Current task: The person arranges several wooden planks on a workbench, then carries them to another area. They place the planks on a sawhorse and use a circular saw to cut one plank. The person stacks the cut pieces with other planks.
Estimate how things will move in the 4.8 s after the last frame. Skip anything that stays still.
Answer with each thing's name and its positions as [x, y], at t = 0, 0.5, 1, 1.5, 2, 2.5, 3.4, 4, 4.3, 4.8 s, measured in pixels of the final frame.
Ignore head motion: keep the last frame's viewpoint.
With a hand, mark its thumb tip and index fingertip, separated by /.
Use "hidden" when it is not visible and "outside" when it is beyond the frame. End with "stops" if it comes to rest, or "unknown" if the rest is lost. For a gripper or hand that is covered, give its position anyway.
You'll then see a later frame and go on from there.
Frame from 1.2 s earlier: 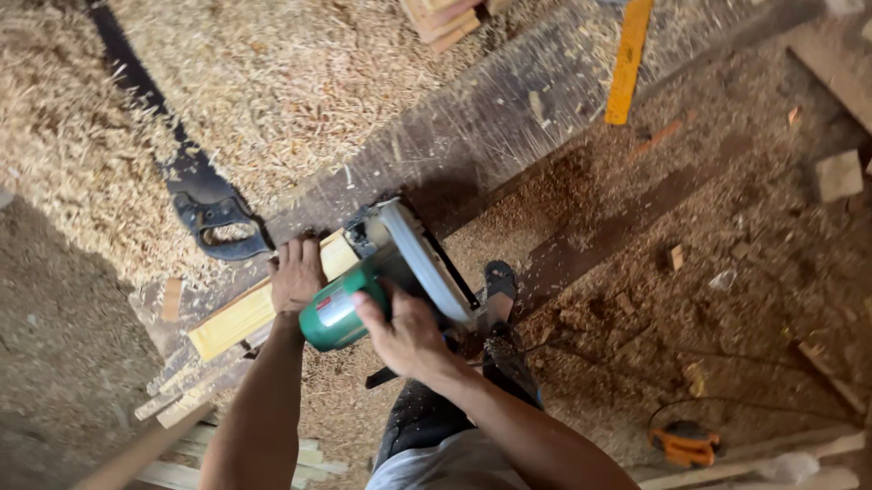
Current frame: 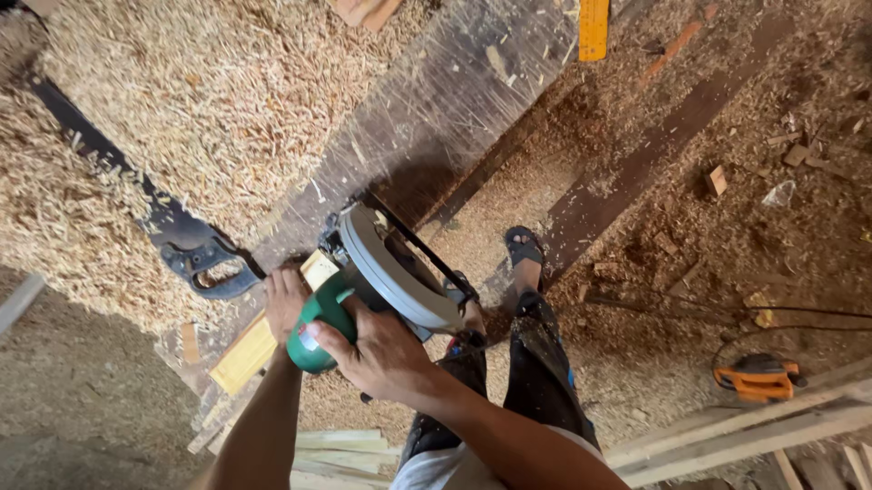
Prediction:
green and silver circular saw: [375, 286] [369, 286] [368, 286] [368, 285] [367, 284] [366, 282] [365, 280] [361, 276] [360, 273] [354, 269]
right hand: [317, 324]/[331, 308] [314, 326]/[322, 314] [312, 327]/[322, 315] [312, 325]/[323, 310] [311, 323]/[320, 309] [308, 322]/[318, 311] [303, 320]/[319, 312] [301, 316]/[316, 308] [298, 313]/[312, 305] [291, 308]/[305, 294]

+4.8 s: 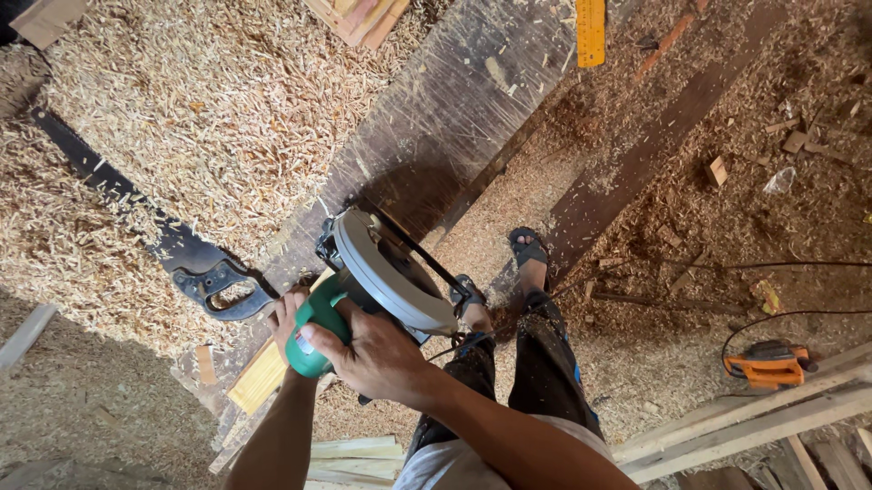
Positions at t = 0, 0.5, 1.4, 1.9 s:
green and silver circular saw: [368, 289] [363, 283] [350, 270] [343, 263]
left hand: [326, 310]/[308, 289] [333, 315]/[318, 291] [345, 320]/[326, 292] [349, 325]/[326, 295]
right hand: [309, 333]/[320, 317] [300, 324]/[313, 306] [289, 308]/[302, 294] [281, 298]/[304, 287]

